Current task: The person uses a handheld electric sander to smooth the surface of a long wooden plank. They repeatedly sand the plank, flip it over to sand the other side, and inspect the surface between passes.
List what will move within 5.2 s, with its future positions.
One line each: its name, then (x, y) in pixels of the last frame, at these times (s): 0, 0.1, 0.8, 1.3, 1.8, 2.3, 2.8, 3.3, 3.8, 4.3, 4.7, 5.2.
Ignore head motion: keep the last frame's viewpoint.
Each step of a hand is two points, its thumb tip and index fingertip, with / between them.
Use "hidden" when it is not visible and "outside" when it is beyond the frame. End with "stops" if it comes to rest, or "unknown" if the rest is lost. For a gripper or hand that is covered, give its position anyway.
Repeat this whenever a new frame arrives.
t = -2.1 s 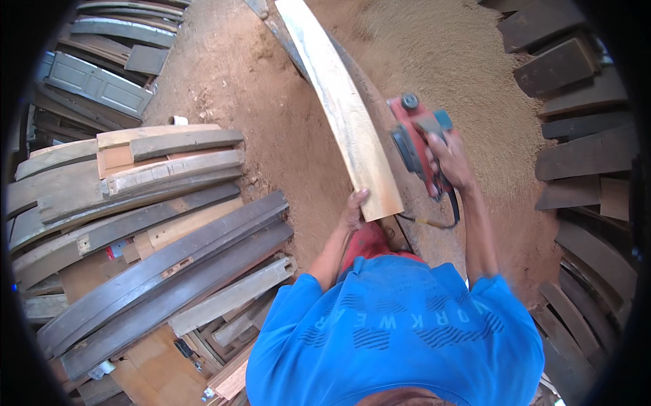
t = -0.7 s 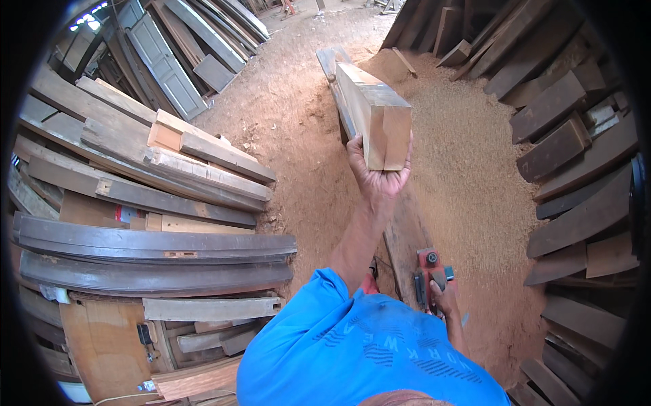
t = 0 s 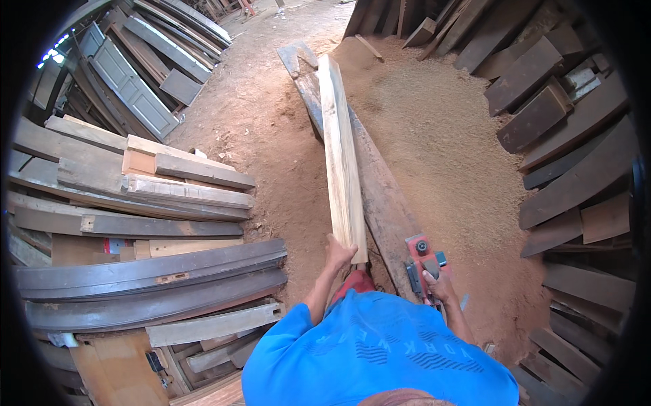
long pale wooden plank: (341, 157) (342, 154) (354, 154) (355, 165) (352, 161) (351, 165) (358, 157) (359, 150) (362, 154) (351, 167) (362, 169) (355, 166)
red corded electric sander: (425, 269) (425, 269) (425, 268) (426, 271) (427, 273) (434, 290) (434, 287) (436, 275) (436, 275) (436, 275) (432, 283) (435, 289)
left hand: (356, 245)/(338, 235) (355, 251)/(332, 241) (348, 246)/(317, 227) (354, 249)/(348, 245) (368, 233)/(371, 235) (372, 246)/(376, 245) (355, 241)/(346, 240) (358, 264)/(361, 270) (349, 264)/(353, 269) (343, 232)/(354, 231) (346, 238)/(342, 234) (360, 229)/(359, 234)
right hand: (424, 273)/(426, 275) (425, 274)/(427, 278) (425, 275)/(427, 280) (428, 280)/(429, 284) (426, 284)/(429, 289) (434, 302)/(435, 307) (438, 299)/(447, 290) (379, 246)/(401, 211) (383, 246)/(402, 210) (364, 263)/(364, 243) (439, 283)/(446, 275) (434, 299)/(436, 293)

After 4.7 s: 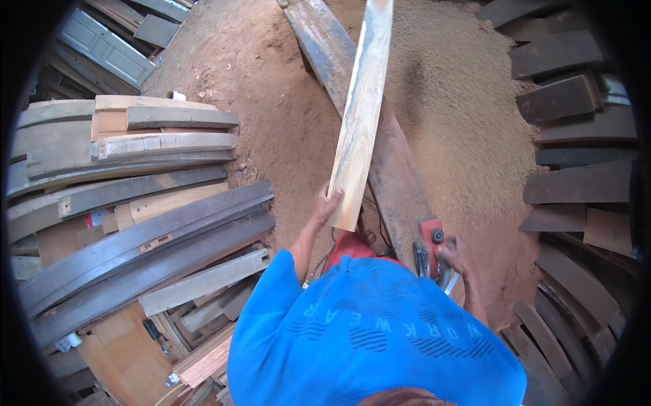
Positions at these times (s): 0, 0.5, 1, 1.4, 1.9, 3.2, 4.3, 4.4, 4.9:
long pale wooden plank: (363, 112) (356, 108) (363, 117) (365, 120) (365, 120) (354, 87) (358, 98) (363, 101) (360, 117)
red corded electric sander: (431, 247) (434, 253) (405, 218) (391, 194) (374, 121) (335, 16) (344, 8) (363, 25) (388, 139)
left hand: (341, 189)/(336, 183) (357, 179)/(354, 183) (349, 182)/(362, 183) (383, 258)/(382, 242) (353, 218)/(347, 216) (348, 72)/(325, 64) (346, 72)/(325, 71) (350, 72)/(329, 72) (345, 223)/(345, 224)
right hand: (440, 250)/(446, 239) (433, 266)/(435, 257) (411, 227)/(405, 230) (392, 201)/(396, 196) (372, 111)/(380, 115) outside/(340, 17) outside/(347, 3) (367, 7)/(364, 18) (393, 133)/(391, 140)

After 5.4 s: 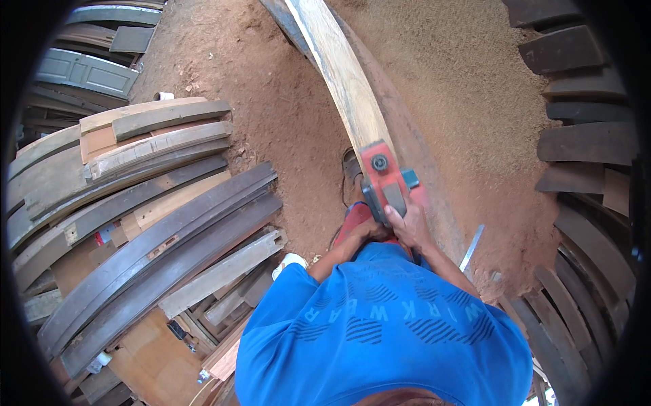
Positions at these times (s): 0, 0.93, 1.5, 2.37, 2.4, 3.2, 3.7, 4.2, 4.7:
long pale wooden plank: (351, 89) (351, 89) (356, 74) (350, 57) (349, 57) (349, 56) (347, 61) (346, 67) (346, 67)
red corded electric sander: (389, 191) (310, 29) outside outside outside outside (370, 28) (386, 152) (374, 177)
left hand: (393, 225)/(395, 218) (305, 97)/(313, 102) (344, 71)/(316, 68) (347, 72)/(318, 71) (347, 72)/(318, 70) (347, 75)/(318, 71) (347, 106)/(337, 94) (345, 143)/(363, 145) (369, 183)/(376, 189)
right hand: (386, 207)/(394, 197) (297, 15)/(319, 35) outside outside outside outside (372, 21)/(372, 23) (391, 155)/(389, 160) (375, 195)/(382, 186)

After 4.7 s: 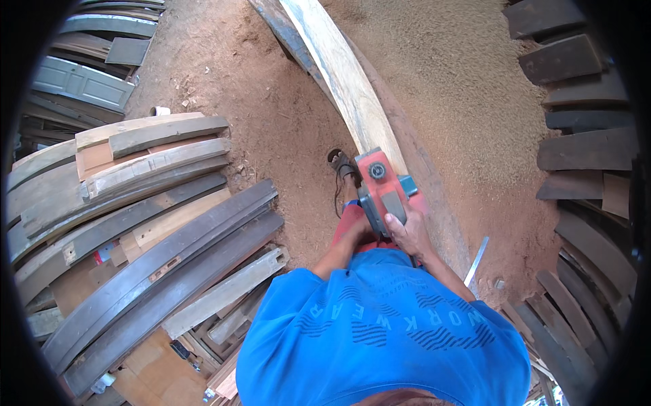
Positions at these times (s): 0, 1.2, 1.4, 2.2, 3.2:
long pale wooden plank: (355, 93) (355, 93) (355, 93) (340, 47) (343, 62)
red corded electric sander: (386, 197) (314, 43) (304, 23) outside (420, 125)
left hand: (374, 200)/(381, 206) (285, 167)/(265, 164) (318, 152)/(289, 156) (375, 130)/(346, 119) (358, 166)/(352, 165)
right hand: (387, 216)/(392, 206) (299, 29)/(320, 51) (291, 8)/(310, 28) outside (431, 114)/(423, 121)

